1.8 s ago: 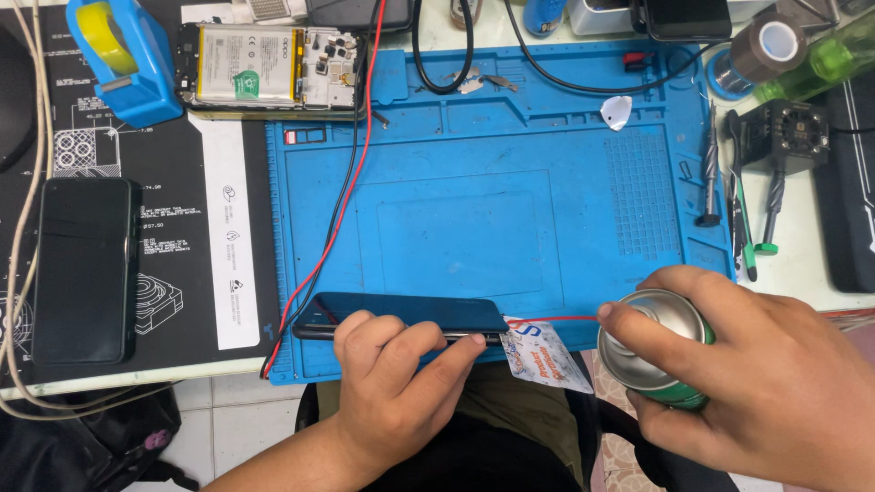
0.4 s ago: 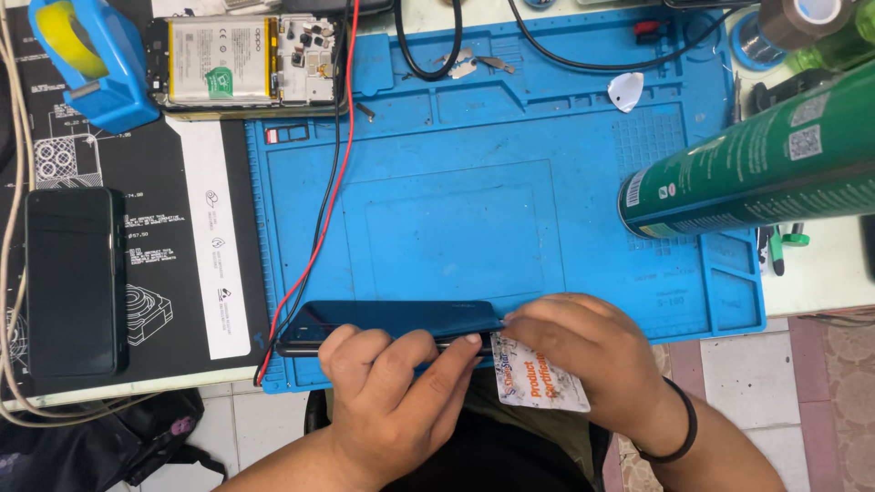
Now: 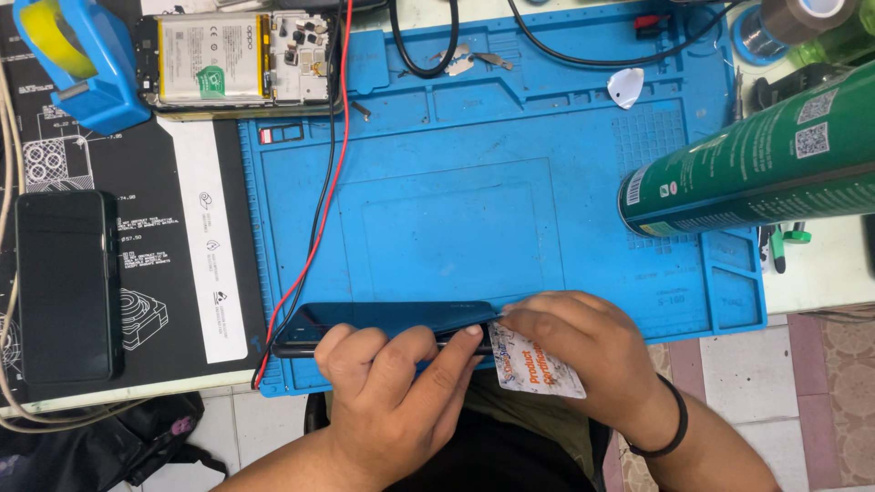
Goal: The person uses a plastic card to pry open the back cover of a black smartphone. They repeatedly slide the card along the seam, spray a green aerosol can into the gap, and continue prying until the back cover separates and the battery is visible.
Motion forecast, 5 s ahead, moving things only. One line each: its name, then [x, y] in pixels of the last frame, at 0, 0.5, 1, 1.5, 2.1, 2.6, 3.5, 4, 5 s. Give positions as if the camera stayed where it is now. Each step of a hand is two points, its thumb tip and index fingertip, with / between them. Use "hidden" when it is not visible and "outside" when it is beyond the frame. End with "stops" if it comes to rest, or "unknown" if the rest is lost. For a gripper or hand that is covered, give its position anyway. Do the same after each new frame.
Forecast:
black Oppo smartphone with loose back cover: [384, 331] [387, 331] [387, 329] [385, 325] [396, 333] [441, 391] [404, 386] [380, 371] [376, 385]
white printed plastic card: [536, 364] [561, 337] [539, 343] [537, 349] [570, 378] [552, 396] [576, 471] [528, 446] [500, 443]
left hand: [473, 358]/[475, 332] [472, 358]/[475, 332] [472, 361]/[473, 332] [467, 356]/[472, 331] [459, 388]/[459, 373] [433, 464]/[415, 436] [386, 405]/[350, 390] [387, 400]/[324, 358] [414, 390]/[343, 381]
right hand: [506, 379]/[509, 319] [530, 341]/[521, 305] [511, 355]/[507, 307] [510, 355]/[505, 311] [526, 372]/[523, 323] [519, 400]/[502, 342] [509, 424]/[511, 391] [465, 388]/[469, 370] [454, 406]/[452, 368]

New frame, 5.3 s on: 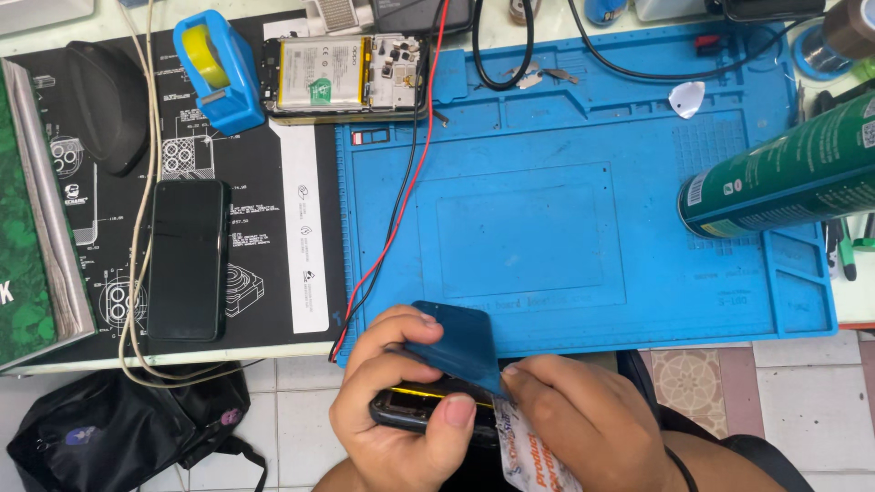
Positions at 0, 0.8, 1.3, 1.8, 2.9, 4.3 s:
black Oppo smartphone with loose back cover: [446, 372] [432, 383] [435, 381] [431, 382] [429, 398] [440, 390]
white printed plastic card: [536, 451] [566, 429] [519, 421] [528, 428] [525, 415] [526, 403]
left hand: [463, 397]/[430, 370] [461, 428]/[443, 365] [452, 431]/[443, 344] [454, 440]/[444, 350] [436, 380]/[447, 354] [440, 372]/[448, 345]
right hand: [517, 405]/[516, 376] [514, 392]/[524, 372] [500, 399]/[509, 365] [507, 387]/[510, 367] [496, 372]/[502, 361] [507, 367]/[505, 343]

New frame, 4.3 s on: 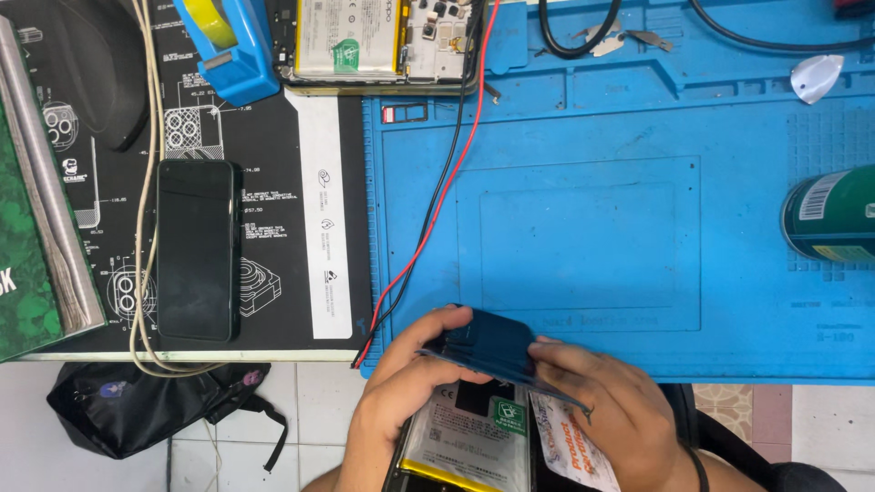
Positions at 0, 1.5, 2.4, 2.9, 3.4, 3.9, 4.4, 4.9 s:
black Oppo smartphone with loose back cover: [472, 410] [455, 407] [440, 398] [373, 403] [368, 478] [397, 433] [474, 341] [500, 356]
white printed plastic card: [571, 440] [562, 433] [570, 422] [631, 387] [626, 309] [645, 295] stops
left hand: [472, 388]/[482, 361] [432, 383]/[444, 371] [421, 391]/[430, 356] [202, 452]/[314, 357] outside/[300, 488] outside/[303, 395] [331, 353]/[389, 277] [394, 370]/[405, 293]
right hand: [547, 387]/[547, 363] [528, 380]/[543, 375] [528, 398]/[534, 377] [567, 386]/[562, 370] [608, 346]/[658, 285] [551, 452]/[532, 342] [573, 406]/[627, 305] [575, 432]/[644, 319]

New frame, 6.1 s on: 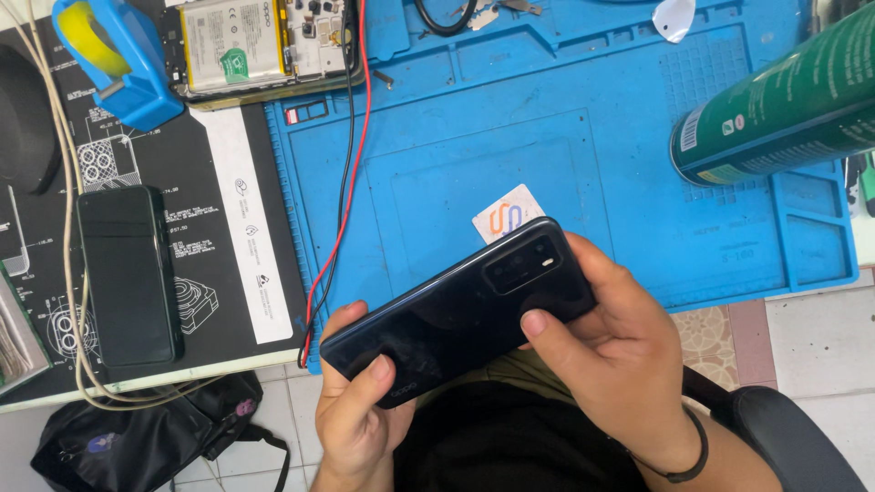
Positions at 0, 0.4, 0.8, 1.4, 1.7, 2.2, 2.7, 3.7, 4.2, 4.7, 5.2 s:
black Oppo smartphone with loose back cover: [458, 312] [458, 311] [470, 310] [478, 302] [482, 301] [480, 288] [461, 262] [464, 296] [428, 292] [409, 268] [416, 280]
left hand: [380, 367]/[365, 300] [375, 358]/[365, 294] [413, 351]/[389, 316] [474, 315]/[432, 277] [467, 314]/[436, 266] [516, 381]/[441, 259] [466, 315]/[409, 234] [479, 316]/[457, 303] [435, 313]/[431, 300] [392, 293]/[398, 268] [375, 300]/[403, 278]
right hand: [533, 319]/[551, 233] [537, 333]/[552, 228] [538, 325]/[555, 222] [541, 311]/[564, 205] [530, 325]/[558, 197] [528, 324]/[551, 197] [515, 301]/[547, 243] [522, 300]/[547, 271] [546, 271]/[563, 217] [467, 308]/[459, 261] [533, 248]/[537, 214]

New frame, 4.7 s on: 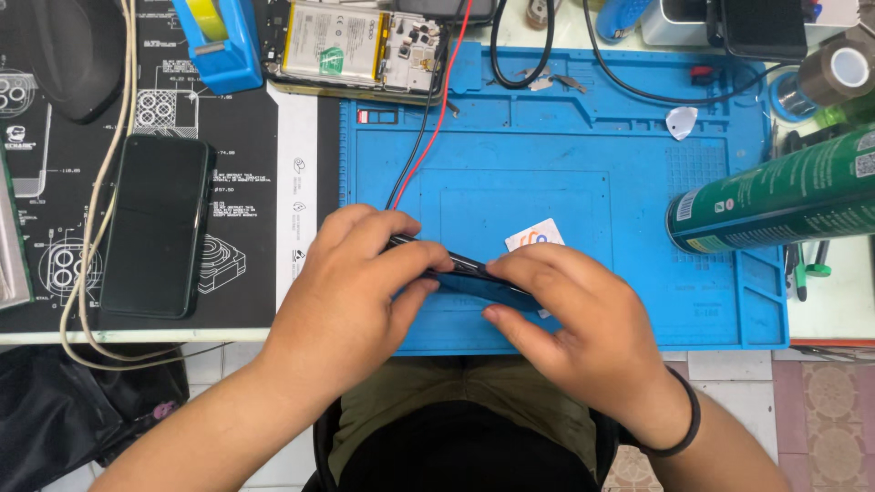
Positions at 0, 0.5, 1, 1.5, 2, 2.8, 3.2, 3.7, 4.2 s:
black Oppo smartphone with loose back cover: [451, 269] [454, 281] [456, 279] [485, 272] [510, 265] [552, 255] [564, 258] [556, 250] [572, 207]
white printed plastic card: [541, 256] [544, 264] [561, 254] [595, 303] [600, 307] [590, 320] [586, 321] [649, 302] [639, 274]
green aerosol can: [787, 194] [787, 194] [787, 194] [787, 194] [787, 194] [787, 194] [787, 194] [787, 194] outside
left hand: [430, 288]/[446, 265] [410, 293]/[445, 276] [429, 317]/[450, 309] [505, 312]/[501, 307] [529, 326]/[535, 297] [555, 303]/[572, 290] [637, 318]/[586, 303] [615, 304]/[575, 280] [630, 248]/[580, 234]
right hand: [492, 314]/[496, 271] [552, 275]/[558, 248] [555, 273]/[562, 231] [542, 306]/[563, 291] [551, 310]/[556, 284] [544, 314]/[556, 296] [546, 318]/[554, 302] [724, 325]/[782, 296] [861, 290]/outside

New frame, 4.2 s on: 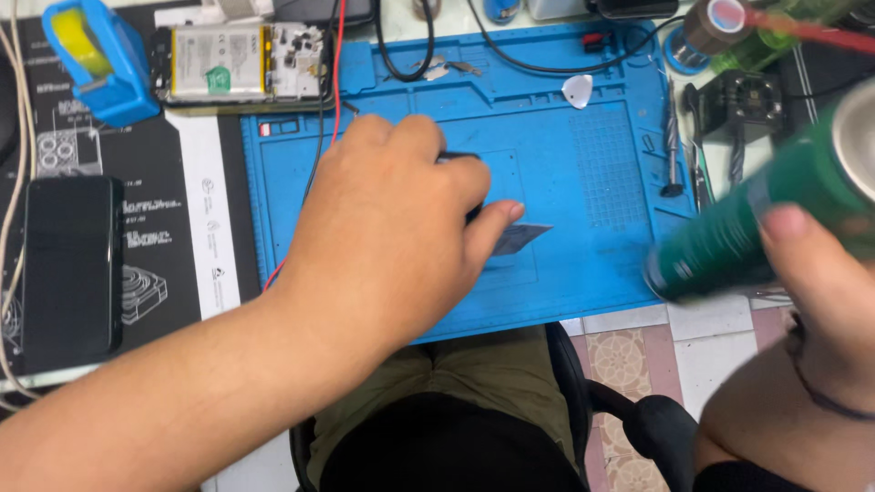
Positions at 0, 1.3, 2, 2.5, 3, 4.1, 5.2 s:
black Oppo smartphone with loose back cover: [448, 184] hidden [430, 230] [394, 228] [406, 216] [410, 250] [365, 269]
white printed plastic card: [515, 239] [514, 216] [495, 225] [477, 248] [495, 274] [496, 298] [519, 266]
green aerosol can: [772, 212] [612, 268] [705, 144] [683, 150] stops
left hand: [506, 216]/[462, 209] [509, 184]/[462, 175] [493, 188]/[445, 176] [452, 225]/[402, 219] [447, 262]/[434, 245] [473, 289]/[435, 285] [342, 289]/[322, 273]
right hand: [745, 225]/[771, 197] [591, 308]/[588, 229] [711, 142]/[747, 106] [493, 295]/[506, 233] [468, 289]/[468, 271] [461, 302]/[460, 285] [486, 288]/[488, 275]

